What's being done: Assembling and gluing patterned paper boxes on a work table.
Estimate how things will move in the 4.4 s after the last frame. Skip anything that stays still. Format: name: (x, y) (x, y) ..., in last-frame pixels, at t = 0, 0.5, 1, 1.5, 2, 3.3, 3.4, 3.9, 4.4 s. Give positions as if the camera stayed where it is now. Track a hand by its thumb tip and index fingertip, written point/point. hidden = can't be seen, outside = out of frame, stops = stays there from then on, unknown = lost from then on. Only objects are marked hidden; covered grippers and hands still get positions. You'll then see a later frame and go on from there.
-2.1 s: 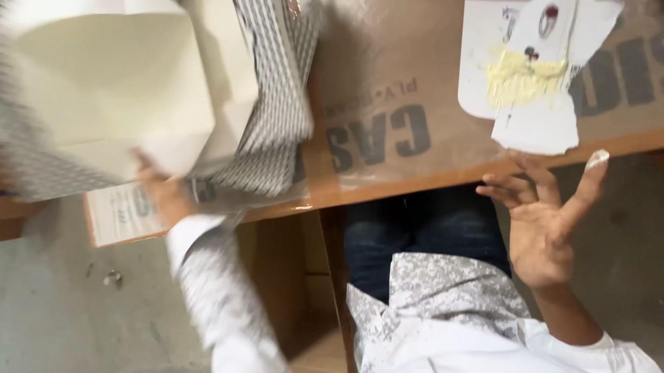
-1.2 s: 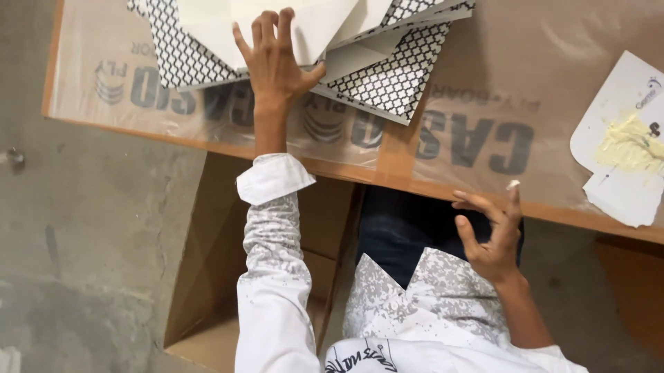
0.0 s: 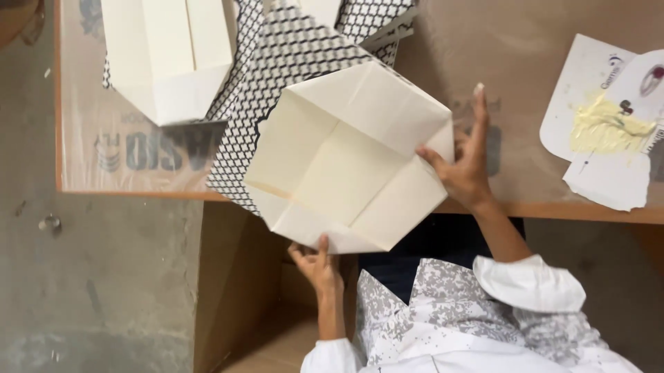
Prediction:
black-and-white patterned paper box with open cream flaps: (337, 161) (394, 136) (415, 131) (407, 135) (410, 131) (430, 110) (431, 109) (432, 115) (429, 106)
left hand: (325, 237)/(303, 233) (459, 195)/(430, 159) (497, 146)/(493, 136) (489, 159)/(486, 171) (491, 155)/(490, 171) (506, 136)/(508, 156) (507, 134)/(510, 155) (502, 138)/(505, 162) (493, 126)/(490, 155)
right hand: (416, 149)/(483, 90) (485, 203)/(564, 175) (613, 165)/(639, 147) (599, 138)/(621, 118) (592, 136)/(610, 122) (576, 174)/(583, 143) (574, 172)/(581, 142) (558, 184)/(570, 153) (538, 210)/(531, 189)

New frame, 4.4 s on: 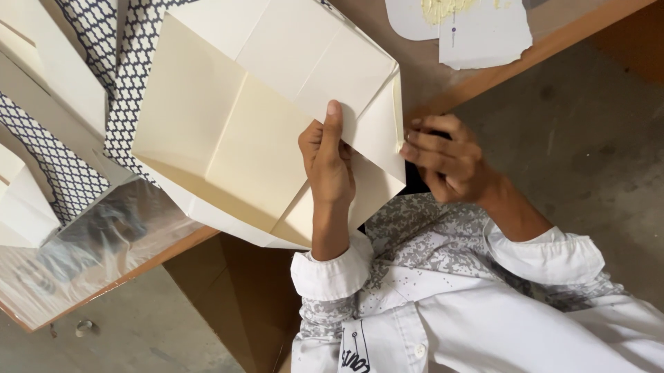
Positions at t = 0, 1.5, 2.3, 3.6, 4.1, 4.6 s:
black-and-white patterned paper box with open cream flaps: (254, 130) (254, 127) (303, 94) (291, 152) (296, 148) (286, 144)
left hand: (329, 108)/(346, 135) (335, 108)/(354, 136) (340, 134)/(326, 109) (283, 239)/(277, 220) (301, 234)/(295, 220) (309, 234)/(313, 232)
right hand: (427, 152)/(402, 144) (429, 118)/(416, 97) (479, 53)/(487, 19) unknown

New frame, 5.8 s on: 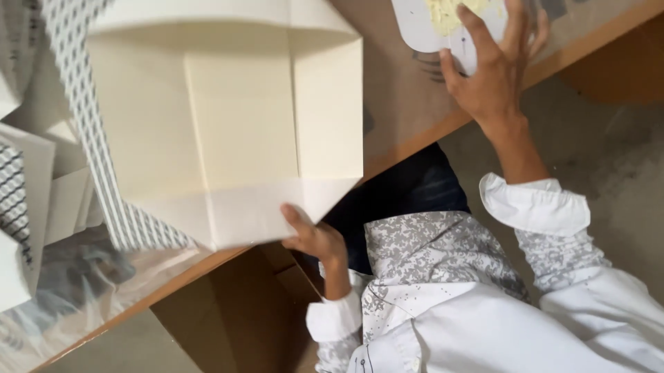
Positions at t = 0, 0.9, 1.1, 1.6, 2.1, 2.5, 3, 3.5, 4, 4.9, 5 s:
black-and-white patterned paper box with open cream flaps: (223, 114) (224, 147) (225, 150) (225, 153) (219, 153) (212, 147) (209, 142) (218, 148) (213, 144) stops
left hand: (287, 206)/(280, 202) (314, 217)/(310, 207) (315, 224)/(314, 212) (314, 230)/(313, 216) (308, 234)/(308, 218) (300, 233)/(303, 218) (298, 229)/(292, 213) (301, 228)/(294, 214) (302, 224)/(298, 210) (296, 225)/(296, 211) (296, 225)/(297, 210)
right hand: (451, 59)/(463, 20) (438, 98)/(423, 69) (375, 99)/(362, 63) (360, 83)/(340, 61) (378, 112)/(351, 102) (383, 153)/(356, 155) (408, 162)/(405, 146) (442, 37)/(445, 18) (389, 89)/(370, 64) (380, 162)/(352, 165) (377, 171)/(354, 177)

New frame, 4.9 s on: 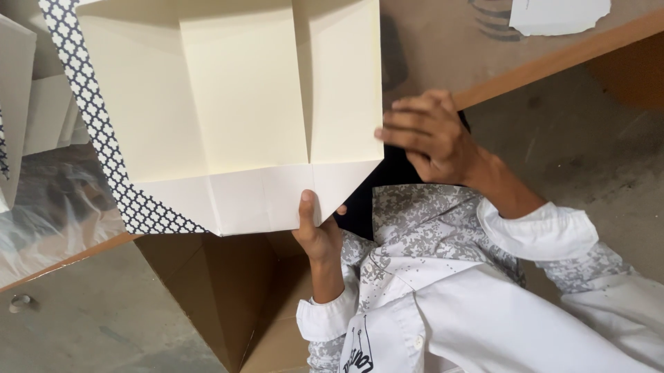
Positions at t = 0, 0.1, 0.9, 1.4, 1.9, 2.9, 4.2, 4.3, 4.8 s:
black-and-white patterned paper box with open cream flaps: (228, 88) (229, 86) (230, 87) (234, 91) (229, 90) (249, 106) (235, 111) (236, 110) (259, 98)
left hand: (308, 192)/(308, 178) (308, 192)/(309, 177) (311, 190)/(311, 177) (310, 193)/(303, 178) (308, 192)/(309, 177) (312, 201)/(315, 188) (293, 226)/(295, 204) (296, 224)/(297, 204) (337, 191)/(332, 179)
right hand: (407, 136)/(378, 135) (403, 146)/(379, 148) (407, 33)/(381, 38) (417, 44)/(376, 39) (407, 121)/(375, 118) (411, 65)/(418, 32) (394, 43)/(386, 41) (395, 39)/(396, 34) (537, 26)/outside

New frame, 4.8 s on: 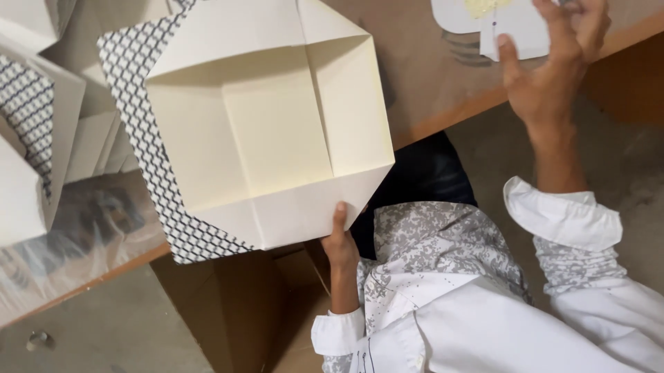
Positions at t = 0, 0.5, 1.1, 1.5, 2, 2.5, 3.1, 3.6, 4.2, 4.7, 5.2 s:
black-and-white patterned paper box with open cream flaps: (265, 124) (268, 125) (263, 114) (264, 97) (267, 98) (260, 94) (256, 91) stops
left hand: (339, 208)/(335, 197) (345, 204)/(348, 195) (340, 198)/(358, 191) (352, 171)/(384, 179) (355, 172)/(384, 175) (349, 171)/(380, 169) (343, 169)/(371, 163) (343, 167)/(372, 164) (345, 168)/(373, 166) (340, 170)/(368, 168) (347, 162)/(380, 161)
right hand: (515, 51)/(538, 10) (466, 38)/outside (525, 41)/(511, 28) (437, 127)/(431, 91) (430, 124)/(426, 88) (423, 147)/(412, 120) (428, 145)/(420, 113) (426, 128)/(410, 102) (431, 128)/(414, 102) (429, 114)/(414, 77) (415, 158)/(401, 135)

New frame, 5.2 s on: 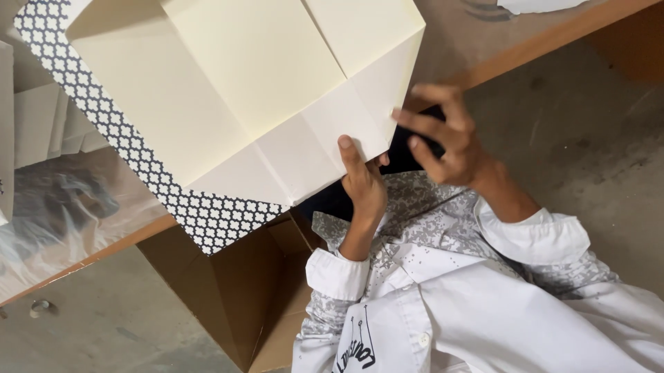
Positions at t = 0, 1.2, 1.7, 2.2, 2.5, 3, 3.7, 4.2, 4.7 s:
black-and-white patterned paper box with open cream flaps: (233, 60) (212, 121) (211, 115) (239, 125) (235, 122) (232, 125) stops
left hand: (341, 141)/(377, 139) (295, 147)/(261, 136) (298, 142)/(296, 141) (301, 98)/(307, 107) (305, 104)/(323, 112) (302, 109)/(320, 114) (297, 111)/(316, 119) (297, 113)/(315, 115) (297, 112)/(314, 124)
right hand: (415, 138)/(400, 112) outside outside (495, 63)/(471, 28) (392, 107)/(375, 69) (373, 99)/(350, 71) (387, 140)/(354, 139) (383, 106)/(357, 89) (396, 162)/(348, 164)

